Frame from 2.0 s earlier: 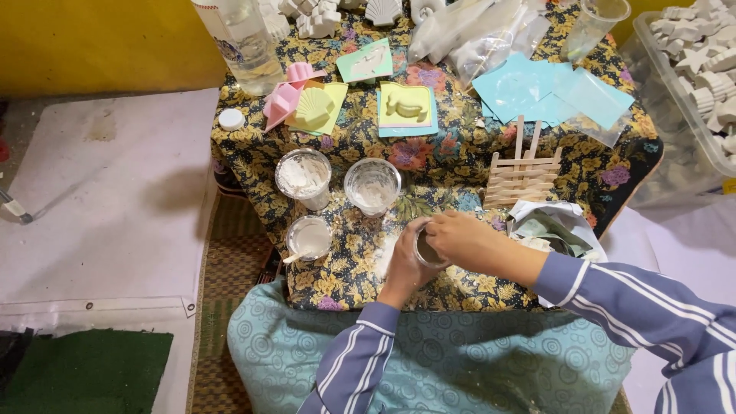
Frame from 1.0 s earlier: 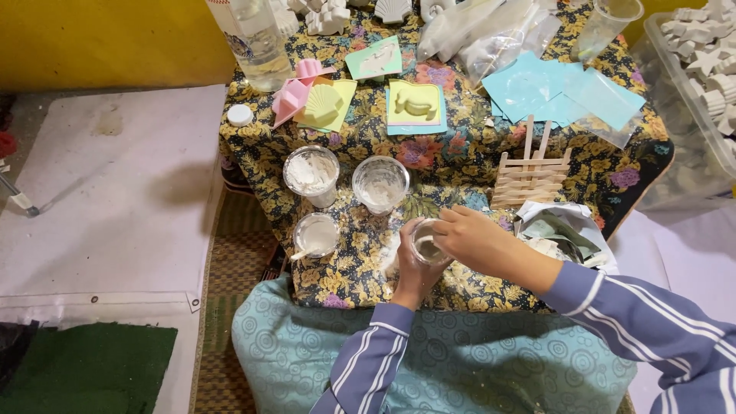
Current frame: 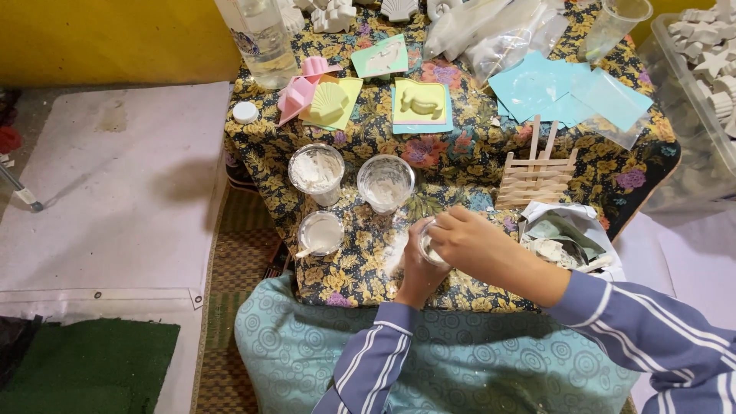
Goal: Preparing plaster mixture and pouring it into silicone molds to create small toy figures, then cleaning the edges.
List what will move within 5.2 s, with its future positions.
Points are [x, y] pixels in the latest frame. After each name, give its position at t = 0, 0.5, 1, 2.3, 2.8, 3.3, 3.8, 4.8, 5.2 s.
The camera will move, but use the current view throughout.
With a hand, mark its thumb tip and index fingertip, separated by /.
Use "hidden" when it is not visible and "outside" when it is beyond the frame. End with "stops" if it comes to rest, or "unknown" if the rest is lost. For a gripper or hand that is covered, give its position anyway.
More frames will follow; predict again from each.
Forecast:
left hand: [466, 250]/[431, 220] [466, 257]/[444, 228] [472, 258]/[440, 222] [469, 252]/[433, 218] stops
right hand: [447, 244]/[447, 245] [452, 252]/[464, 255] [455, 251]/[456, 246] [446, 237]/[446, 239] [449, 250]/[462, 247] [440, 243]/[451, 243] [434, 238]/[447, 247] [442, 247]/[439, 246] [451, 243]/[450, 245]

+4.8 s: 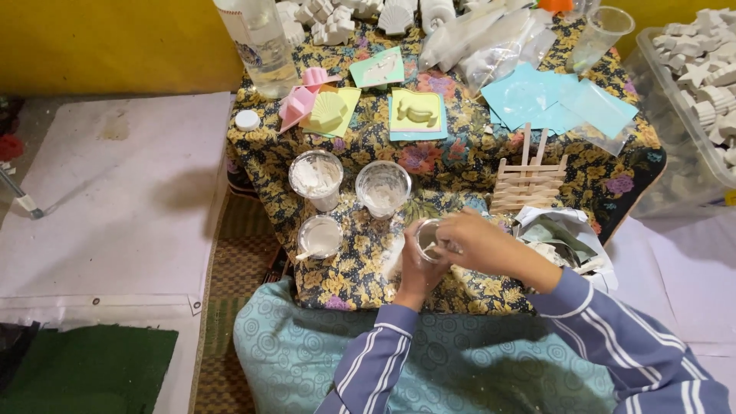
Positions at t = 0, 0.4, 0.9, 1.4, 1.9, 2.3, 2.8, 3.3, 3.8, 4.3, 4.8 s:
plaster-coated metal spoon: [434, 246] [442, 248] [453, 252] [441, 239] [442, 248] [436, 250] [446, 242] [437, 241] stops
left hand: [463, 250]/[428, 224] [462, 255]/[433, 224] [467, 261]/[438, 223] [465, 255]/[431, 221] [466, 258]/[436, 223] [466, 259]/[434, 224] [463, 251]/[430, 218] [454, 248]/[426, 219] [438, 271]/[396, 231] [319, 201]/[315, 178] [318, 76]/[315, 86]
right hand: [441, 252]/[437, 250] [449, 248]/[448, 250] [461, 254]/[466, 252] [447, 246]/[452, 242] [449, 249]/[459, 251] [445, 253]/[452, 252] [448, 247]/[456, 244] [472, 223]/[472, 205] [445, 245]/[447, 236] [420, 262]/[435, 231] [418, 260]/[437, 234]

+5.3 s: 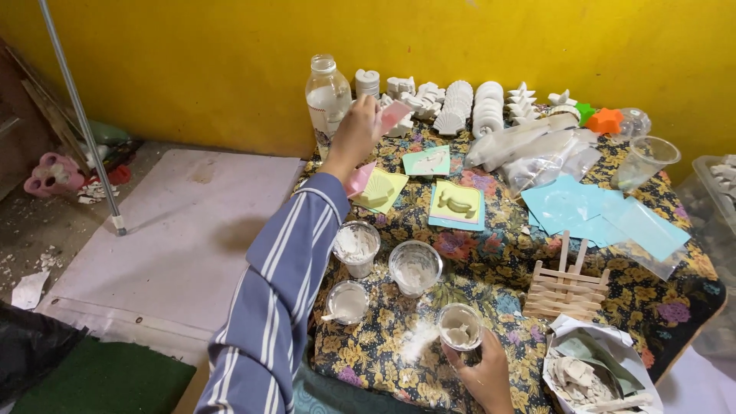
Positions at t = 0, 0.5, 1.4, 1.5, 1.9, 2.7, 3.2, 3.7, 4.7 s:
clear plastic cup of plaster paste: [460, 330] [456, 327] [510, 345] [520, 351] [523, 363] [460, 375] [464, 376] [474, 375] [460, 373]
plaster-coated metal spoon: [462, 334] [460, 331] [513, 350] [524, 357] [524, 369] [469, 385] [469, 371] [483, 373] [466, 380]
pink silicone mold with rounded cavity: [391, 117] [369, 172] [446, 346] [459, 343] [476, 331] stops
left hand: [379, 113]/[378, 116] [339, 158]/[340, 163] [427, 350]/[426, 353] [442, 350]/[441, 351] [464, 365]/[440, 325] [472, 373]/[457, 349] [484, 405]/[472, 357] [486, 386]/[474, 353] [482, 361]/[462, 346]
right hand: [443, 348]/[463, 327] [437, 348]/[460, 325] [478, 342]/[509, 328] [491, 348]/[528, 334] [490, 365]/[525, 345] [473, 394]/[472, 374] [481, 365]/[486, 369] [513, 391]/[505, 390] [477, 380]/[479, 381]

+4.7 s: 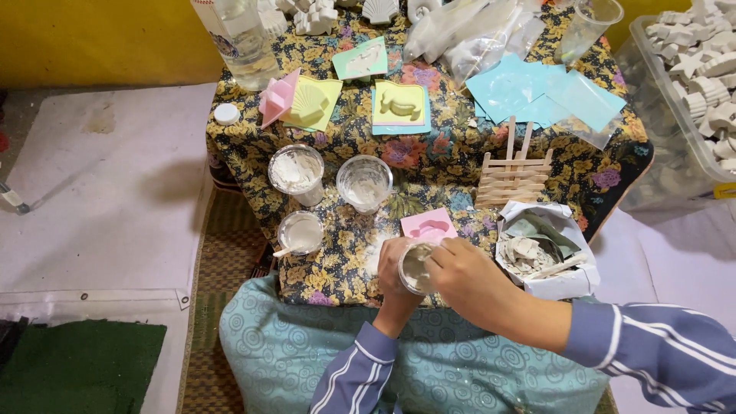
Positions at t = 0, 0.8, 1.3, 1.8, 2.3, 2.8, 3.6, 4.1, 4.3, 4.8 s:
clear plastic cup of plaster paste: [417, 269] [423, 273] [426, 257] [417, 266] [413, 265] [412, 267] [413, 266] [414, 254] [413, 245] [401, 239]
plaster-coated metal spoon: [424, 274] [423, 275] [436, 256] [425, 267] [419, 256] [419, 270] [416, 269] [422, 250] [428, 247] [421, 243]
left hand: [437, 254]/[416, 244] [442, 271]/[426, 251] [428, 247]/[418, 238] [437, 256]/[414, 244] [432, 253]/[411, 244] [430, 259]/[405, 244] [431, 254]/[413, 245] [420, 243]/[408, 235] [409, 240]/[409, 226] [410, 242]/[389, 221]
right hand: [434, 272]/[436, 272] [435, 283]/[431, 281] [442, 261]/[454, 269] [449, 275]/[440, 275] [435, 267]/[431, 266] [440, 277]/[438, 280] [430, 267]/[427, 268] [436, 264]/[432, 261] [429, 253]/[428, 258] [434, 240]/[430, 250]

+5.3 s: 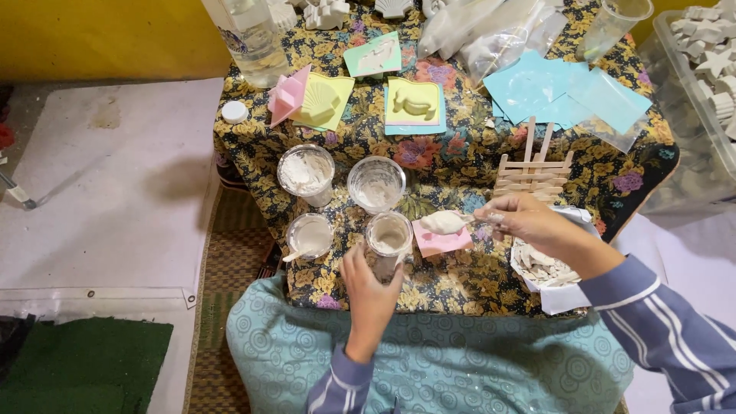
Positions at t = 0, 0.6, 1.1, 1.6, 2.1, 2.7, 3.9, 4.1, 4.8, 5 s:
clear plastic cup of plaster paste: [388, 241] [389, 242] [389, 242] [389, 242] [386, 240] [399, 265] [423, 253] [421, 248] [400, 247] [405, 248]
plaster-coated metal spoon: [462, 221] [464, 232] [454, 235] [459, 228] [474, 221] [404, 265] [441, 247] [441, 246] [460, 237] [460, 228]
left hand: [403, 265]/[369, 246] [425, 257]/[415, 245] [426, 259]/[417, 249] [426, 259]/[423, 256] [408, 262]/[370, 245] [423, 261]/[390, 245] [420, 247]/[417, 233] [416, 250]/[411, 230] [423, 258]/[395, 235] [420, 262]/[396, 237]
right hand: [479, 215]/[471, 223] [473, 227]/[474, 231] [472, 236]/[467, 237] [476, 235]/[473, 236] [483, 223]/[482, 223] [413, 271]/[413, 273] [444, 246]/[442, 259] [449, 239]/[442, 253] [468, 231]/[467, 236] [475, 229]/[475, 234]

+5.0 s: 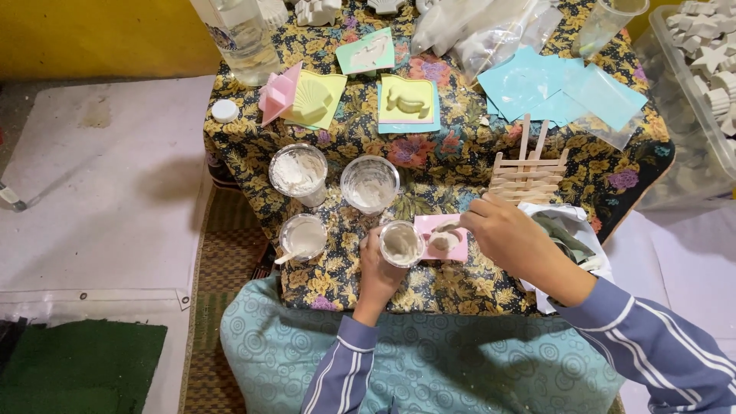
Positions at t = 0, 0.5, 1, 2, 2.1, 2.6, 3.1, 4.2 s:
clear plastic cup of plaster paste: [400, 245] [401, 246] [401, 244] [403, 242] [402, 243] [396, 248] [395, 270] [421, 247]
plaster-coated metal spoon: [455, 224] [449, 231] [455, 235] [481, 226] [483, 226] [476, 227] [399, 268] [435, 252]
left hand: [415, 259]/[391, 234] [413, 260]/[392, 237] [413, 258]/[391, 236] [417, 256]/[392, 236] [417, 257]/[391, 236] [417, 254]/[390, 233] [416, 254]/[390, 247] [409, 253]/[419, 231]
right hand: [471, 225]/[471, 230] [464, 231]/[462, 237] [467, 230]/[462, 235] [491, 225]/[496, 228] [490, 227]/[494, 229] [489, 226]/[491, 226] [405, 263]/[410, 267] [439, 255]/[436, 265]

